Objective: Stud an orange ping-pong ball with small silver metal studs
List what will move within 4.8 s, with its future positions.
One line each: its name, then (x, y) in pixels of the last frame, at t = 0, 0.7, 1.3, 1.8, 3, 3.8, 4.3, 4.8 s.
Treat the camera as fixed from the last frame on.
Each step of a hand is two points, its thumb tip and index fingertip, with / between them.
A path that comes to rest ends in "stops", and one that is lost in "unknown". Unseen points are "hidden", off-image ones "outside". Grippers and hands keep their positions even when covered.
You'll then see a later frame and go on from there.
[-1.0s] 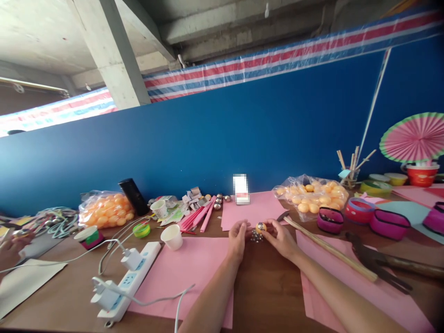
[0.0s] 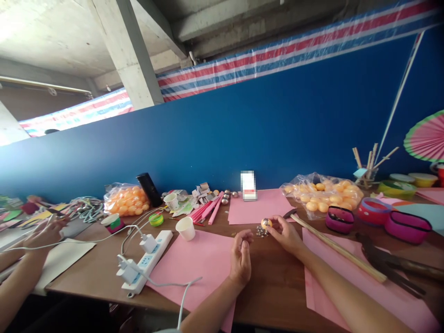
orange ping-pong ball with silver studs: (266, 224) (266, 223) (265, 221) (264, 222) (251, 216) (255, 218) stops
left hand: (245, 241)/(250, 233) (244, 209)/(255, 210) (257, 220)/(256, 215) (265, 227)/(263, 218) (251, 217)/(249, 211) (256, 221)/(253, 213) stops
right hand: (268, 227)/(269, 221) (268, 226)/(269, 219) (268, 225)/(268, 219) (269, 225)/(268, 218) (276, 230)/(271, 227) (278, 228)/(274, 228) stops

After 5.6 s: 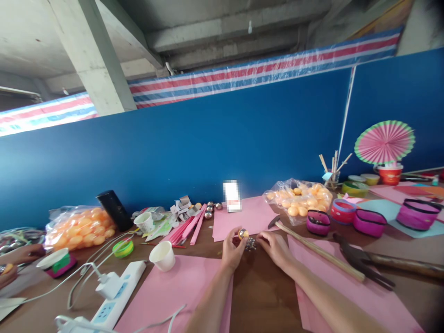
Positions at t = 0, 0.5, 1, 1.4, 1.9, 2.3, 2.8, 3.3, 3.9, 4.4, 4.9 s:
left hand: (247, 237)/(243, 228) (247, 239)/(243, 228) (251, 242)/(245, 229) (252, 243)/(248, 230) (252, 244)/(249, 231) (251, 244)/(249, 231) (250, 245)/(249, 231) stops

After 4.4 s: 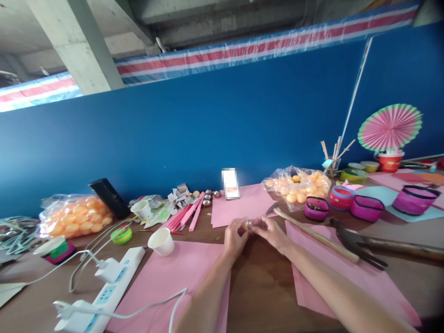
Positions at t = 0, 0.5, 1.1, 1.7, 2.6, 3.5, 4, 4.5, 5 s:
orange ping-pong ball with silver studs: (248, 225) (249, 225) (248, 224) (241, 220) (234, 218) stops
small hammer with light wooden handle: (312, 231) (312, 231) (312, 231) (312, 234) (295, 219) (276, 222) stops
left hand: (250, 231)/(249, 219) (250, 231)/(250, 220) (252, 230)/(249, 217) (241, 219)/(239, 211) (240, 221)/(231, 210) (243, 222)/(237, 213) (243, 223)/(238, 215) stops
right hand: (253, 228)/(255, 225) (253, 228)/(257, 224) (255, 223)/(254, 222) (273, 216)/(271, 210) (272, 214)/(263, 205) (258, 223)/(249, 215) (259, 221)/(252, 214) (258, 220)/(253, 212) (261, 219)/(255, 211)

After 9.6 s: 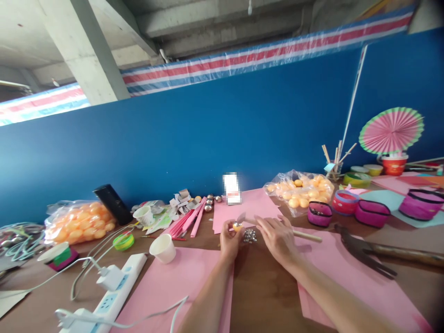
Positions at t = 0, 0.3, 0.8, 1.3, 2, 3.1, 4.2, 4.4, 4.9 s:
small hammer with light wooden handle: (277, 228) (285, 225) (307, 226) (308, 227) (305, 232) stops
right hand: (260, 226)/(255, 217) (268, 221)/(261, 211) (287, 217)/(281, 213) (288, 218)/(281, 213) (285, 217)/(276, 212) (261, 234)/(256, 233) (260, 232)/(258, 234) (259, 230)/(258, 233) (257, 227)/(258, 231)

